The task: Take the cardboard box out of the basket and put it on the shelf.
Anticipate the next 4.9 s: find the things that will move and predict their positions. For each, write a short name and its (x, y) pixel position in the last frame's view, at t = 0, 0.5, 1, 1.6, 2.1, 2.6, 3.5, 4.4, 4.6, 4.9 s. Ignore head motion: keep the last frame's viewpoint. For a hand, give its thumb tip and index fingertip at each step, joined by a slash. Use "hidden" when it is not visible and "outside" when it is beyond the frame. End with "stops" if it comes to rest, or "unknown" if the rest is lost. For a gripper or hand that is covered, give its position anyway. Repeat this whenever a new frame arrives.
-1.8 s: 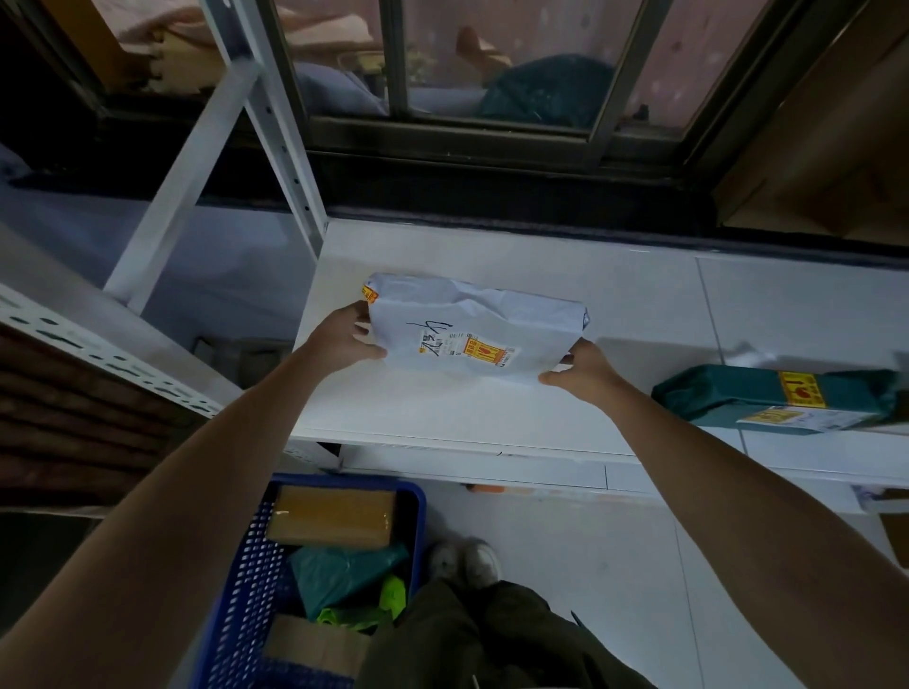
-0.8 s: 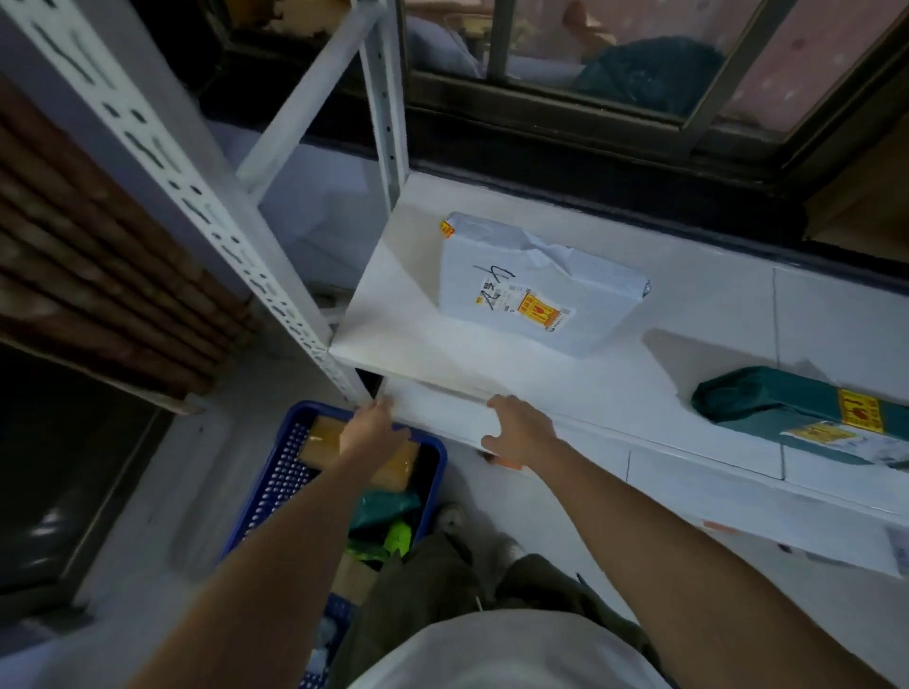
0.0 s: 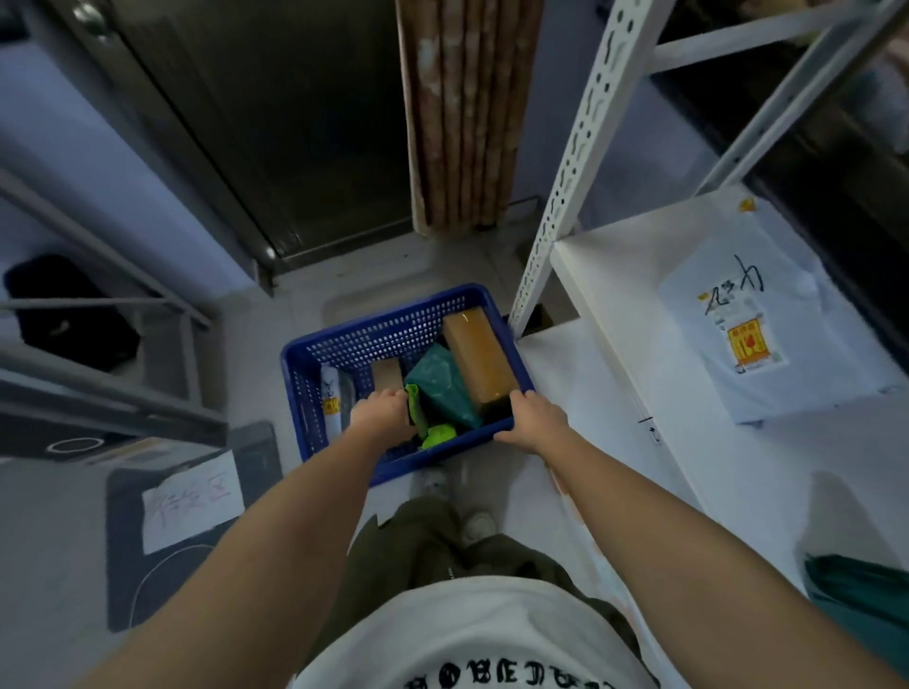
cardboard box with yellow tape: (480, 357) (480, 357) (480, 357) (478, 355) (460, 358) (453, 357) (433, 371) (451, 345) (465, 352) (523, 408)
left hand: (412, 422)/(404, 394) (399, 408)/(384, 396) (448, 394)/(449, 393) (489, 387)/(470, 394) (459, 400)/(461, 404) (464, 367)/(430, 375) (425, 378)/(412, 382) (428, 342)/(421, 341) (436, 345)/(442, 332) (493, 397)/(514, 361)
right hand: (491, 434)/(513, 403) (500, 421)/(515, 412) (489, 383)/(495, 382) (501, 393)/(511, 390) (475, 382)/(495, 372) (463, 410)/(488, 376) (445, 375)/(461, 367) (459, 348)/(494, 331) (463, 361)/(509, 352) (509, 436)/(569, 436)

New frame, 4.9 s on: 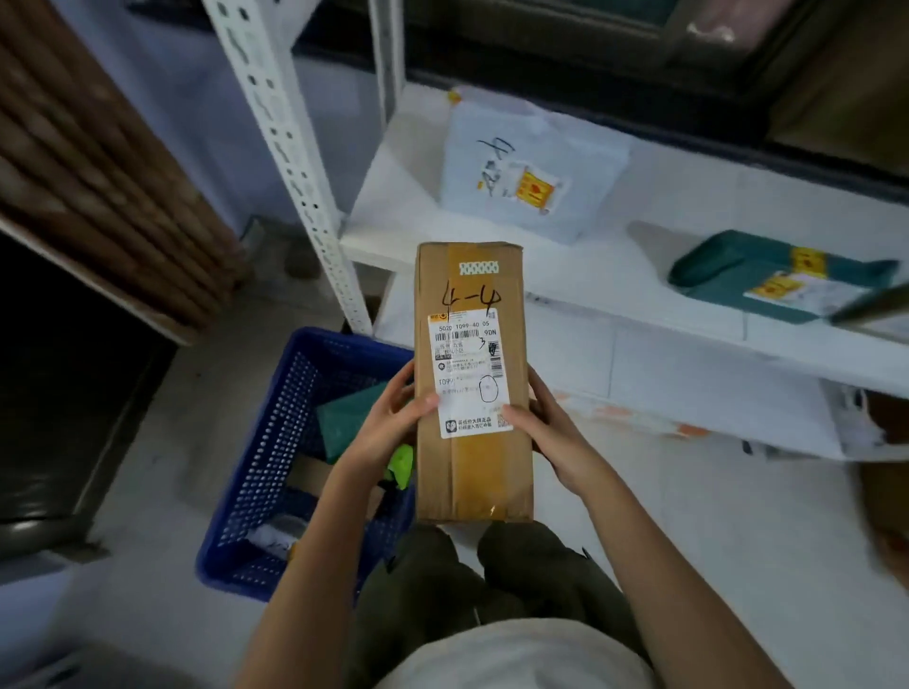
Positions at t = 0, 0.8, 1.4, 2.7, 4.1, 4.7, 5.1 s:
cardboard box with yellow tape: (473, 381) (891, 551) outside outside outside outside outside
left hand: (454, 400)/(424, 358) outside/(885, 494) outside outside outside outside outside
right hand: (494, 409)/(513, 361) outside outside outside outside outside outside

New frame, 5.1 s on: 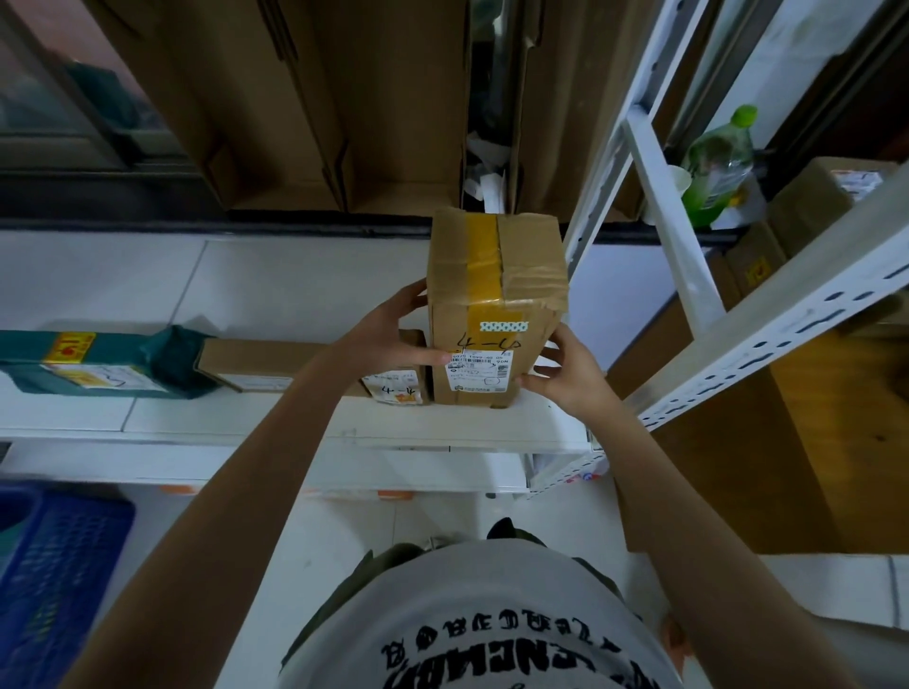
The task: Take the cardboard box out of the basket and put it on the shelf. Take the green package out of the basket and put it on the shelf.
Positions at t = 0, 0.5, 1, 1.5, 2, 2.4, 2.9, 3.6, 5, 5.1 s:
left hand: (452, 355)/(433, 279) (435, 358)/(407, 294) (352, 493)/(326, 465) outside outside outside outside outside outside outside
right hand: (513, 380)/(531, 326) (530, 391)/(550, 357) (354, 518)/(342, 467) (205, 648)/(169, 603) outside outside outside outside (31, 546)/(52, 537) (20, 548)/(43, 540)

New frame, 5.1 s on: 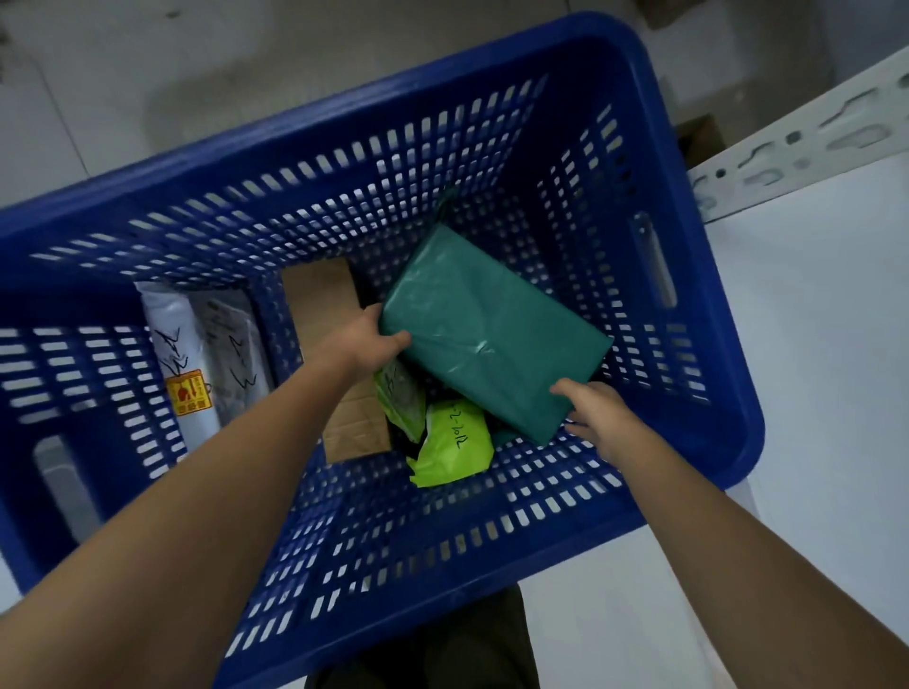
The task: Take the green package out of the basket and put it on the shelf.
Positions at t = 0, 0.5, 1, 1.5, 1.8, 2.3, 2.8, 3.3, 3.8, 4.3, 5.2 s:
dark green mailer package: (494, 331) (501, 327) (400, 397) (296, 474) (251, 470) (312, 449) (318, 423) (245, 501) hidden hidden hidden
left hand: (408, 331)/(386, 305) (406, 303)/(383, 260) (334, 282)/(320, 215) (293, 274)/(292, 281) (254, 298)/(275, 300) (75, 328)/(118, 325) (250, 455)/(262, 442) (98, 616)/(111, 516) unknown
right hand: (550, 391)/(557, 388) (503, 421)/(599, 359) (455, 463)/(524, 404) (279, 520)/(389, 375) (240, 535)/(346, 375) (293, 484)/(389, 353) (329, 435)/(371, 382) (364, 519)/(382, 428) unknown

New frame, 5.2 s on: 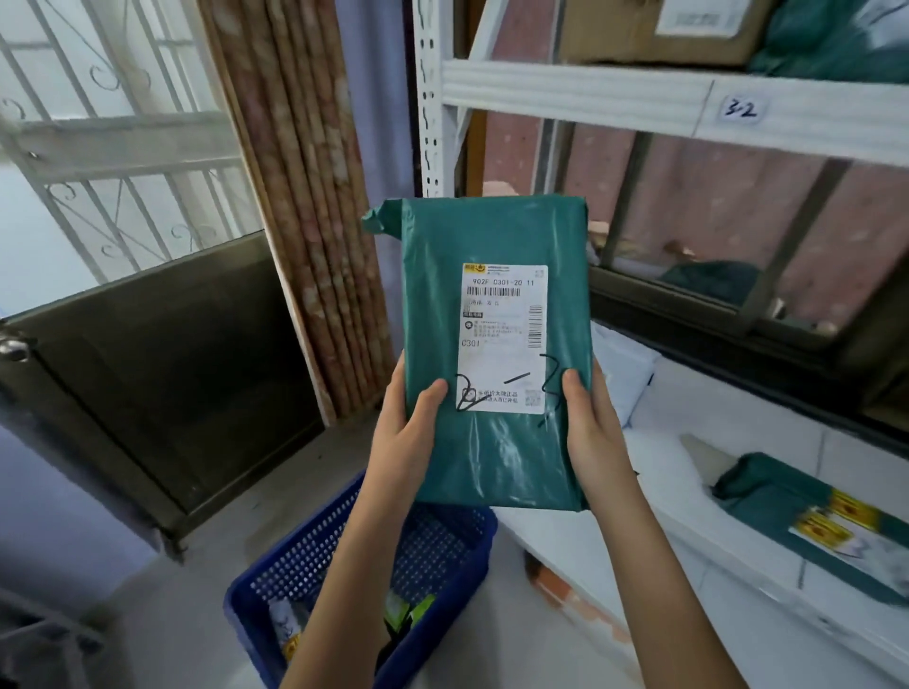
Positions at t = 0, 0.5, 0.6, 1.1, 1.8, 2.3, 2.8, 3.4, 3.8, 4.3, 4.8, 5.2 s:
dark green mailer package: (496, 351) (459, 145) outside hidden hidden hidden hidden hidden hidden hidden hidden hidden
left hand: (437, 378)/(417, 341) (344, 197)/(347, 120) (328, 92)/outside unknown
right hand: (569, 364)/(574, 332) (679, 185)/(734, 109) (851, 3)/outside unknown

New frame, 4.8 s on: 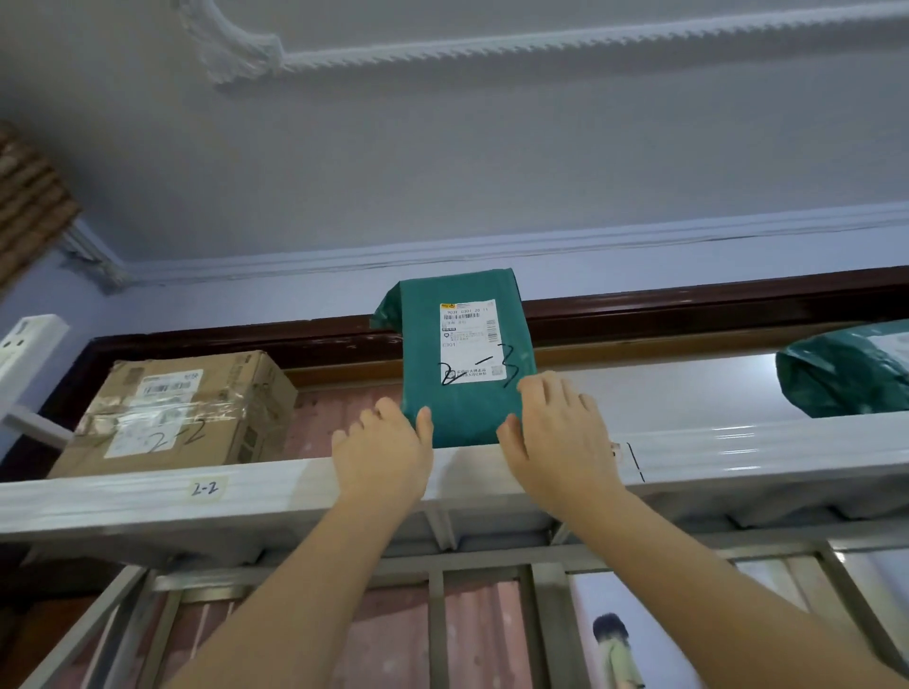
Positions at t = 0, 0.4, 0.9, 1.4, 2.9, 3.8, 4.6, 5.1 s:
left hand: (423, 406)/(390, 418) (401, 488)/(398, 470) outside unknown
right hand: (511, 412)/(523, 410) (402, 588)/(414, 541) outside unknown

